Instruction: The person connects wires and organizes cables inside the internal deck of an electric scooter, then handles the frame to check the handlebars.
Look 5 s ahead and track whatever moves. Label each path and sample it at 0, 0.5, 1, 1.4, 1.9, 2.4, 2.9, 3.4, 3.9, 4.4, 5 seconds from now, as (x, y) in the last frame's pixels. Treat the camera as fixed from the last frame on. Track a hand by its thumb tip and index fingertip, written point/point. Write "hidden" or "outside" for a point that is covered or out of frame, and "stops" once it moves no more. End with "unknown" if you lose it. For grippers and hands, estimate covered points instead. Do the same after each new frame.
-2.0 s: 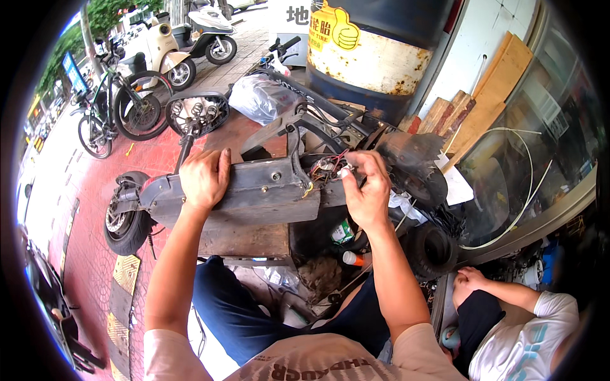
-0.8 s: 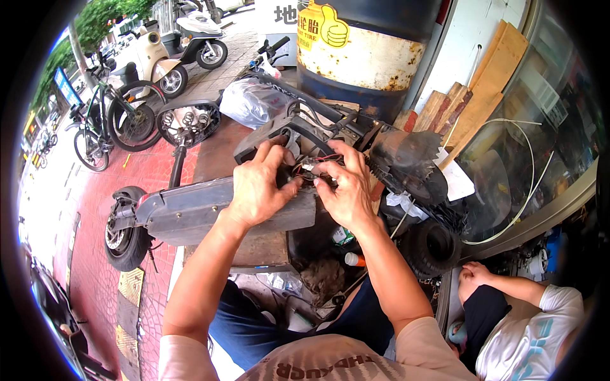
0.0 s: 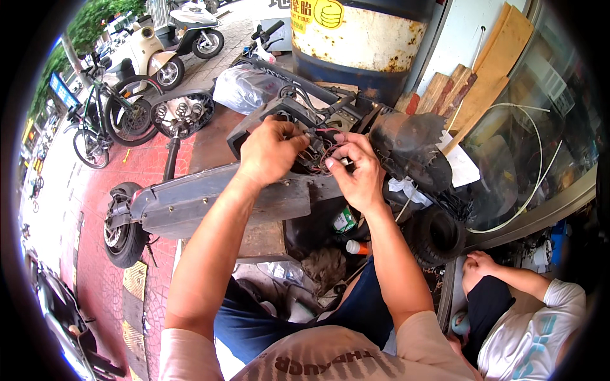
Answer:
bundle of colored wires with plugs: (319, 155) (312, 155) (305, 156) (306, 156) (306, 157) stops
left hand: (304, 142)/(298, 141) (303, 141)/(301, 145) (296, 148)/(301, 147) (296, 154)/(306, 151) (298, 146)/(305, 149) (297, 147)/(303, 148) (299, 147)/(297, 149) (297, 144)/(294, 148) (300, 143)/(296, 147) (296, 144)/(305, 146) (296, 155)/(303, 143)
right hand: (332, 159)/(336, 148) (328, 157)/(331, 151) (321, 155)/(327, 145) (322, 154)/(325, 145) (322, 153)/(326, 145) (322, 153)/(326, 145) (331, 160)/(331, 144) (335, 162)/(325, 151) (320, 164)/(321, 156) (325, 157)/(330, 153) (322, 162)/(326, 155)

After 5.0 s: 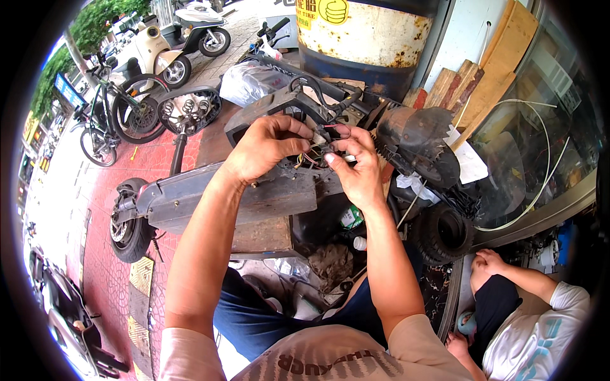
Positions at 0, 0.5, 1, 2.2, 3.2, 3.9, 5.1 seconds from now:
bundle of colored wires with plugs: (316, 153) (322, 156) (321, 158) (331, 162) (335, 159) (336, 156) (337, 149)
small white wire connector: hidden hidden hidden (336, 162) (360, 156) (360, 154) hidden
left hand: (302, 149)/(309, 137) (305, 163)/(310, 141) (306, 148)/(304, 148) (328, 162)/(303, 154) (321, 156)/(303, 145) (319, 156)/(304, 146) (334, 161)/(335, 144)
right hand: (329, 157)/(332, 150) (331, 179)/(333, 172) (333, 182)/(333, 174) (336, 174)/(341, 173) (373, 146)/(363, 133) (361, 161)/(360, 146) (338, 153)/(343, 146)

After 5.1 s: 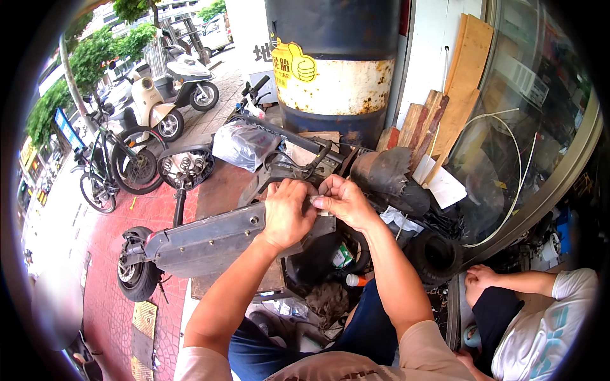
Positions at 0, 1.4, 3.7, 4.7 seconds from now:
right hand: (315, 201)/(319, 195) (319, 208)/(332, 207) (322, 207)/(339, 207) (320, 216)/(327, 214)

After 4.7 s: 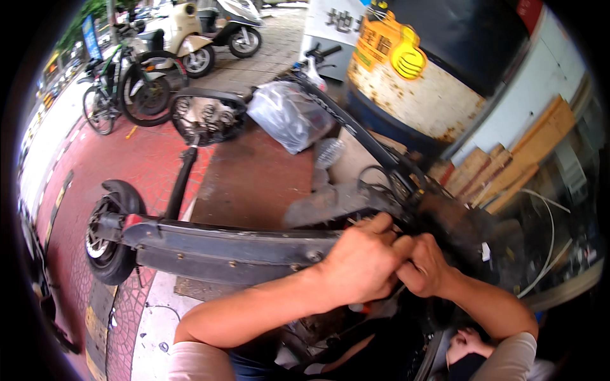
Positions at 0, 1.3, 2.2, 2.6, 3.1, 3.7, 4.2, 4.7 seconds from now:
bundle of colored wires with plugs: hidden (398, 252) (367, 263) (384, 247) (394, 247) (391, 245) stops
small white wire connector: hidden (419, 233) (408, 219) (400, 246) hidden hidden hidden hidden
left hand: (390, 269)/(394, 254) (373, 259)/(391, 249) (359, 293)/(368, 281) (353, 278)/(365, 264) (369, 279)/(369, 259) (364, 273)/(370, 257) (358, 268)/(369, 258) (363, 262)/(373, 254)
right hand: (395, 268)/(397, 263) (409, 241)/(410, 222) (397, 223)/(399, 213) (400, 253)/(400, 219) (396, 252)/(391, 231) (398, 250)/(393, 236) stops

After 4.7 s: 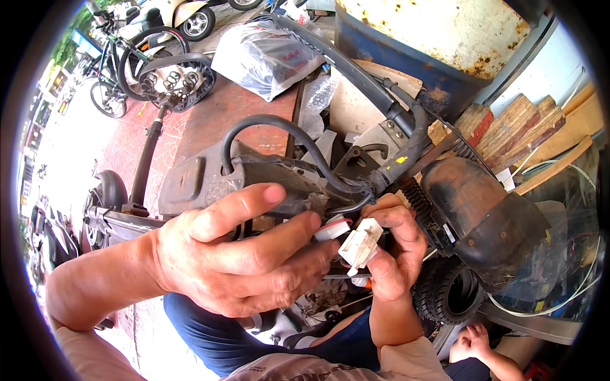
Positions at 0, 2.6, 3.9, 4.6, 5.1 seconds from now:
bundle of colored wires with plugs: (353, 241) (352, 240) (352, 240) (353, 239) (358, 228)

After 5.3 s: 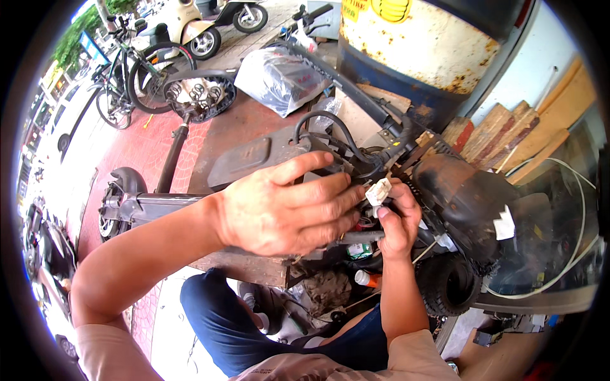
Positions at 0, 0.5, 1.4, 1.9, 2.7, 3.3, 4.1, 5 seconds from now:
bundle of colored wires with plugs: (372, 198) (359, 187) (377, 215) (373, 215) (368, 227) (367, 230) (365, 235) (369, 226)
small white wire connector: hidden hidden (384, 225) (407, 187) (387, 211) (383, 214) (381, 220) hidden
small purple wire connector: hidden hidden (372, 202) (375, 200) (371, 208) (370, 214) (369, 221) hidden
left hand: (323, 232)/(349, 212) (325, 206)/(342, 169) (360, 211)/(363, 198) (368, 209)/(370, 195) (360, 213)/(365, 199) (360, 225)/(366, 207) (353, 225)/(355, 215) (355, 217)/(363, 188)
right hand: (380, 211)/(377, 195) (384, 181)/(382, 169) (396, 220)/(394, 194) (402, 201)/(394, 191) (386, 220)/(386, 205) (383, 222)/(384, 207) (380, 230)/(383, 218) (388, 219)/(393, 186)

